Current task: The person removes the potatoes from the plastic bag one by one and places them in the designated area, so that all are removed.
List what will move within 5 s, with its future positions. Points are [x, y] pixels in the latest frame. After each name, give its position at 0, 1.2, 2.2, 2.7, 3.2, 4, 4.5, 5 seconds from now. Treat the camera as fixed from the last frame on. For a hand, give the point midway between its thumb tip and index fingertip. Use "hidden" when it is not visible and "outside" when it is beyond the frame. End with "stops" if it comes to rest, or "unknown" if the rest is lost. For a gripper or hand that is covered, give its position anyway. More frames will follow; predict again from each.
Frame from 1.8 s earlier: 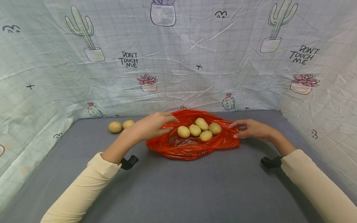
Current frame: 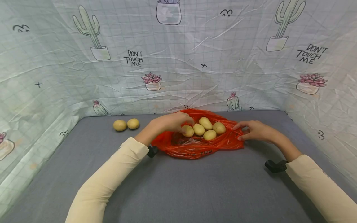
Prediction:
yellow potato: [187, 131] [188, 132] [189, 133] [185, 133] [175, 132] [163, 134] [159, 134] [154, 134]
left hand: [189, 131] [188, 133] [191, 137] [187, 138] [178, 139] [166, 141] [162, 141] [158, 141]

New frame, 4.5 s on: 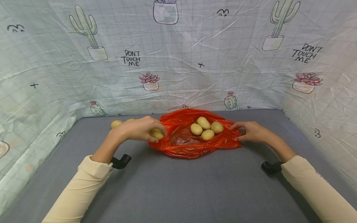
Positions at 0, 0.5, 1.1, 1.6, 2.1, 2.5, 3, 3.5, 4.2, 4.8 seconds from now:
yellow potato: [157, 133] [152, 134] [146, 134] [142, 129] [142, 124] [145, 121] [144, 119] [145, 120] stops
left hand: [160, 140] [155, 140] [149, 141] [145, 136] [145, 129] [147, 126] [147, 124] [148, 125] [150, 126] [147, 124]

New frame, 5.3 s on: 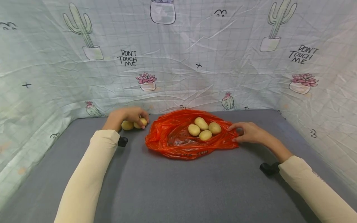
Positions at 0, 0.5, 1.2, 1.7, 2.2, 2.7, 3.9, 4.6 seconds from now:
left hand: [145, 126] [145, 126] [154, 117] [172, 123] [183, 128] [193, 131] [207, 133] [207, 137]

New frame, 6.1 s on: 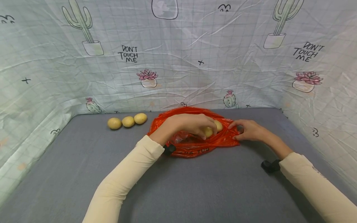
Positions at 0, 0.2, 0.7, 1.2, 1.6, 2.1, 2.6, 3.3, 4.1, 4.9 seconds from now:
yellow potato: [207, 132] [206, 133] [202, 134] [198, 136] [194, 135] [184, 136] [175, 136] [169, 138] [166, 139] [156, 141]
left hand: [209, 138] [208, 138] [203, 140] [200, 143] [196, 142] [185, 143] [178, 144] [172, 145] [168, 146] [159, 147]

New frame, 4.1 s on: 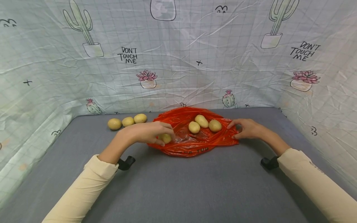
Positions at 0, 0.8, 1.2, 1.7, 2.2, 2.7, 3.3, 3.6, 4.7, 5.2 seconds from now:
yellow potato: [165, 138] [155, 140] [150, 140] [142, 140] [135, 142] [127, 142] [117, 139] [112, 139] [107, 133] [109, 133]
left hand: [168, 145] [158, 147] [153, 147] [145, 148] [138, 150] [130, 149] [120, 146] [115, 146] [109, 139] [111, 138]

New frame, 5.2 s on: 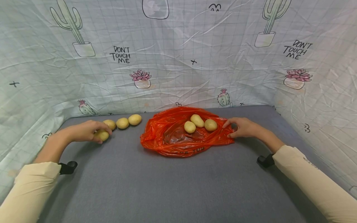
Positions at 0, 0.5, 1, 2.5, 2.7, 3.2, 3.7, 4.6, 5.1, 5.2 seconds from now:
left hand: [105, 140] [105, 139] [103, 134] [146, 124] [155, 122] [176, 123] [189, 125] [191, 130] [189, 134] [188, 134]

